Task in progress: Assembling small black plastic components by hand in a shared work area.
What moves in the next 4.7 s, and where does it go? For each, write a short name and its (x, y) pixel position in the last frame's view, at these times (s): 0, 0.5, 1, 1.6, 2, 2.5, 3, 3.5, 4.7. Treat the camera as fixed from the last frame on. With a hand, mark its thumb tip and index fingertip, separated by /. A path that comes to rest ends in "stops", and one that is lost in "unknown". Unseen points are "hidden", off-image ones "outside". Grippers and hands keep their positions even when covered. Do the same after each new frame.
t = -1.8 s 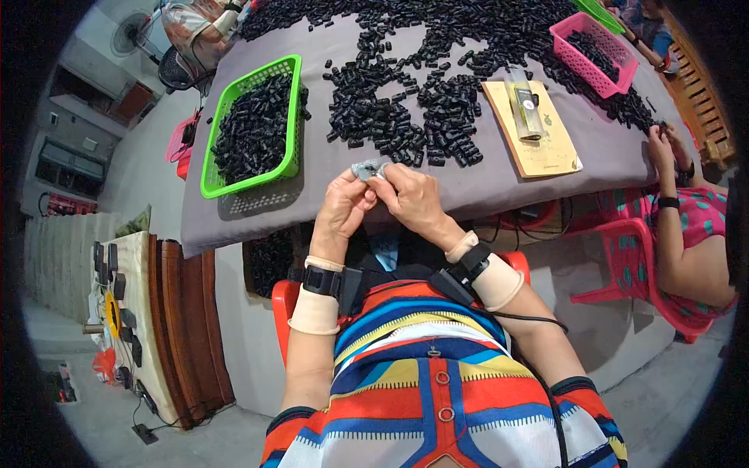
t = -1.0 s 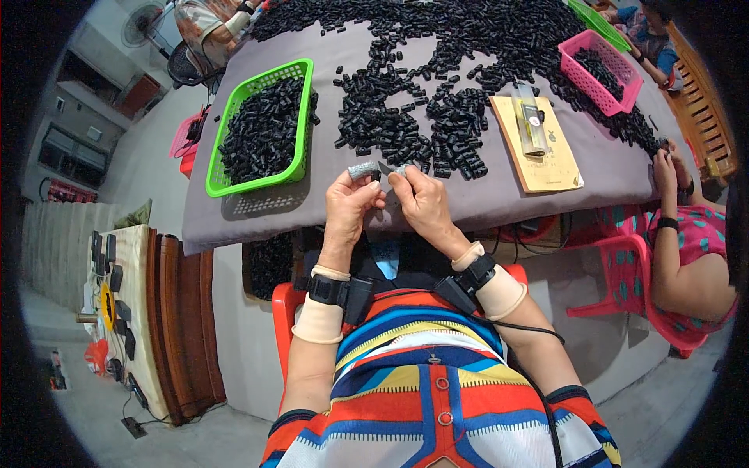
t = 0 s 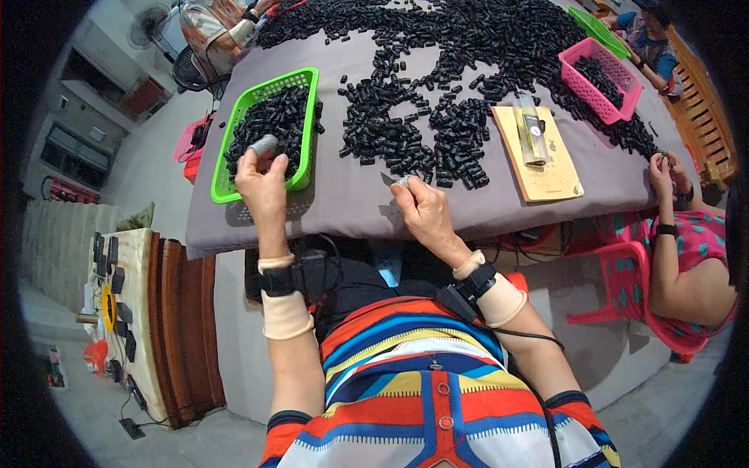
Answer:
small metal trimming blade: (389, 180) (388, 182) (390, 180) (378, 196) (378, 195) (377, 197) (376, 198) (376, 200) (389, 181)
small black plastic cap: hidden hidden (379, 184) (374, 192) (375, 191) (376, 189) (375, 192) (376, 192) (387, 198)
left hand: (282, 155)/(270, 140) (366, 164)/(364, 153) (377, 187)/(380, 172) (372, 195)/(376, 179) (372, 195)/(377, 183) (372, 196)/(378, 181) (373, 197)/(378, 181) (373, 198)/(377, 181) (382, 200)/(387, 190)
right hand: (395, 188)/(409, 198) (394, 190)/(406, 199) (397, 187)/(410, 196) (387, 202)/(401, 205) (387, 201)/(401, 205) unknown

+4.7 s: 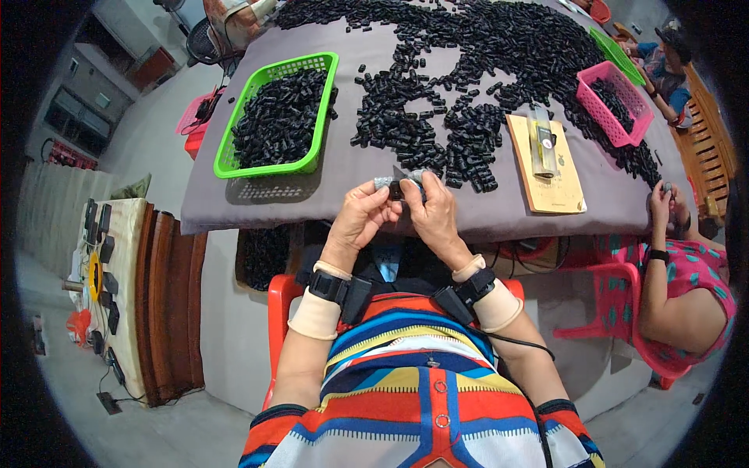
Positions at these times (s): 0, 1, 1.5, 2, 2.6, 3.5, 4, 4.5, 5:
small metal trimming blade: (399, 174) (399, 175) (392, 187) (386, 193) (382, 193) (383, 190) (383, 194) (382, 191) (390, 192)
right hand: (405, 184)/(416, 186) (405, 184)/(417, 187) (402, 193)/(412, 196) (398, 197)/(408, 200) (394, 198)/(406, 201) (393, 194)/(403, 199) (394, 199)/(405, 202) (393, 196)/(405, 201) (399, 195)/(410, 200)

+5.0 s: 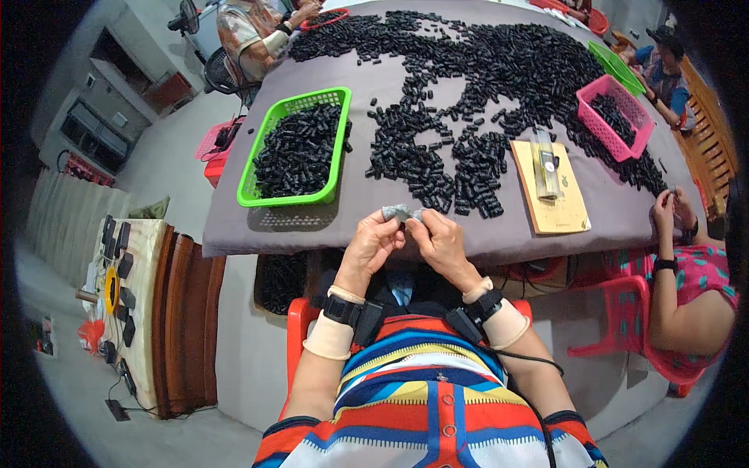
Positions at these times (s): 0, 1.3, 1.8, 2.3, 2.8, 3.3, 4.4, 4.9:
small metal trimming blade: (403, 219) (424, 203) (418, 204) (403, 211) (399, 214) stops
small black plastic cap: hidden (403, 194) (409, 210) (400, 207) stops
left hand: (397, 221)/(401, 209) (413, 202)/(411, 190) (409, 211)/(412, 200) (395, 212)/(400, 197) (395, 217)/(402, 200) (395, 214)/(400, 201) stops
right hand: (411, 222)/(422, 226) (440, 194)/(436, 214) (429, 200)/(431, 220) (414, 215)/(421, 223) (411, 219)/(418, 223) (408, 219)/(418, 224) stops

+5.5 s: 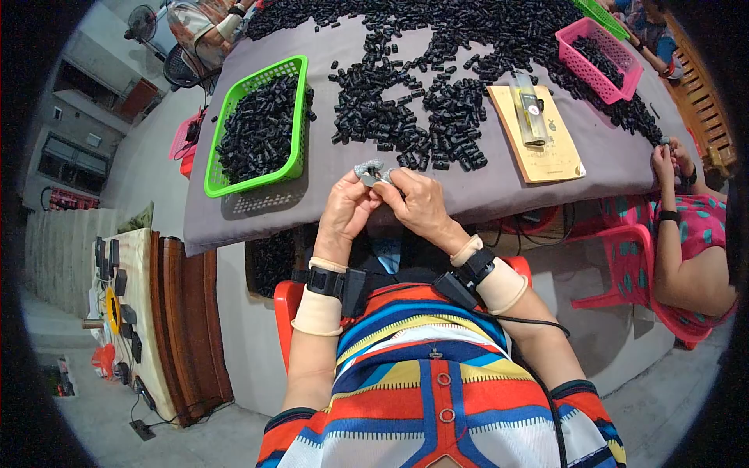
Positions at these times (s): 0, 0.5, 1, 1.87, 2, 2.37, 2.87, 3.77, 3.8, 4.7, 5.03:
small metal trimming blade: (370, 181) (369, 178) (381, 164) (392, 169) (393, 169) (394, 167) (386, 160) (375, 175) (375, 175) (385, 166) (387, 162)
left hand: (370, 176)/(375, 166) (370, 177)/(375, 167) (365, 175)/(371, 162) (381, 151)/(382, 142) (386, 151)/(384, 141) (383, 163)/(385, 159) (375, 173)/(379, 163) (368, 179)/(372, 163) (368, 178)/(371, 163) (381, 179)/(387, 167) (376, 180)/(380, 167)
right hand: (379, 186)/(393, 189) (379, 184)/(393, 187) (392, 169)/(407, 181) (404, 160)/(404, 177) (406, 159)/(410, 181) (404, 159)/(408, 177) (397, 164)/(404, 178) (386, 182)/(398, 186) (387, 180)/(399, 185) (394, 173)/(402, 183) (394, 171)/(403, 182)

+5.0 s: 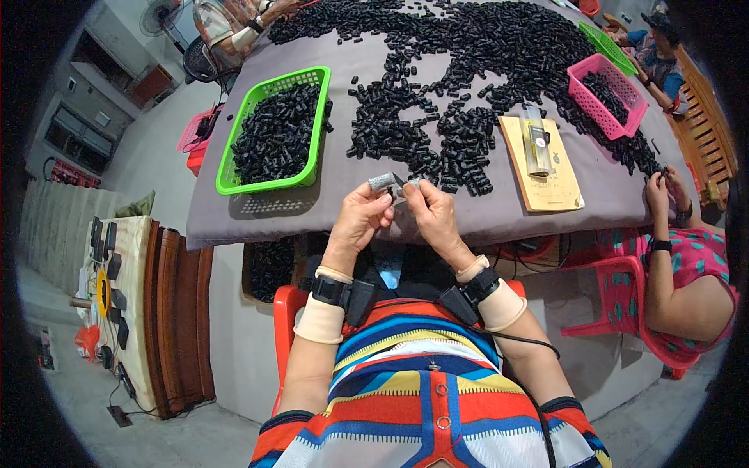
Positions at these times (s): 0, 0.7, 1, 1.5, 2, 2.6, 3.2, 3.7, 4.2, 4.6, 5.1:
small metal trimming blade: (399, 180) (382, 198) (381, 198) (381, 197) (379, 199) (381, 200) (381, 197) (394, 189) stops
small black plastic cap: (391, 192) (379, 194) (381, 191) (382, 191) (382, 191) (382, 190) (383, 189) (360, 183) hidden hidden hidden
small black plastic cap: hidden hidden hidden hidden hidden hidden hidden hidden hidden (377, 161) (372, 183)
left hand: (386, 197)/(391, 185) (377, 198)/(382, 180) (378, 197)/(384, 182) (379, 198)/(383, 185) (377, 198)/(383, 186) (379, 197)/(385, 185) (381, 195)/(385, 185) (361, 185)/(362, 172) (361, 156)/(362, 147) (375, 162)/(376, 153) (378, 188)/(375, 177)
right hand: (405, 189)/(412, 201) (394, 202)/(406, 206) (393, 204)/(406, 207) (391, 204)/(403, 207) (391, 205)/(403, 209) (390, 204)/(403, 208) (389, 203)/(403, 207) (402, 195)/(414, 206) stops

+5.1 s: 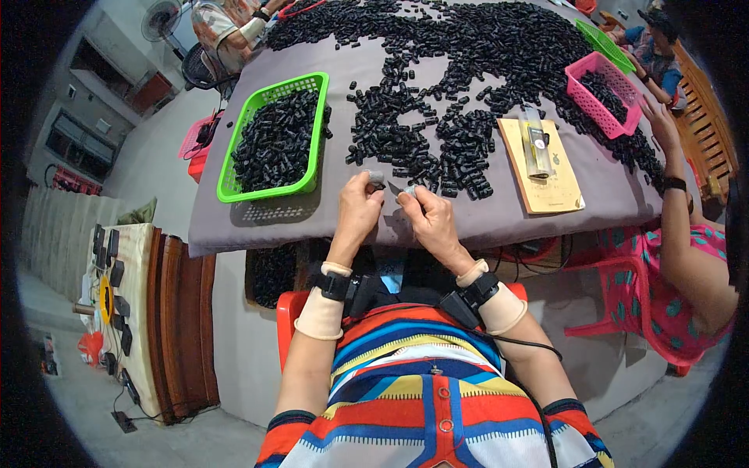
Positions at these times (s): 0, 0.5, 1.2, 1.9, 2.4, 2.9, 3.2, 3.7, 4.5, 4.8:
small metal trimming blade: (394, 190) (382, 202) (380, 204) (380, 204) (378, 204) (378, 203) (378, 200) (379, 205) (381, 201) (396, 187)
left hand: (379, 192)/(375, 182) (376, 198)/(382, 185) (379, 204)/(384, 187) (378, 203)/(384, 189) (380, 205)/(385, 192) (379, 200)/(387, 191) (380, 201)/(386, 193) (377, 200)/(384, 192) (381, 203)/(386, 193) (322, 165)/(321, 153)
right hand: (402, 196)/(416, 209) (396, 206)/(407, 210) (393, 209)/(403, 211) (390, 209)/(403, 213) (388, 209)/(400, 212) (387, 209)/(399, 211) (387, 206)/(399, 209) (389, 210)/(400, 212) (392, 205)/(402, 208) (404, 194)/(416, 207)

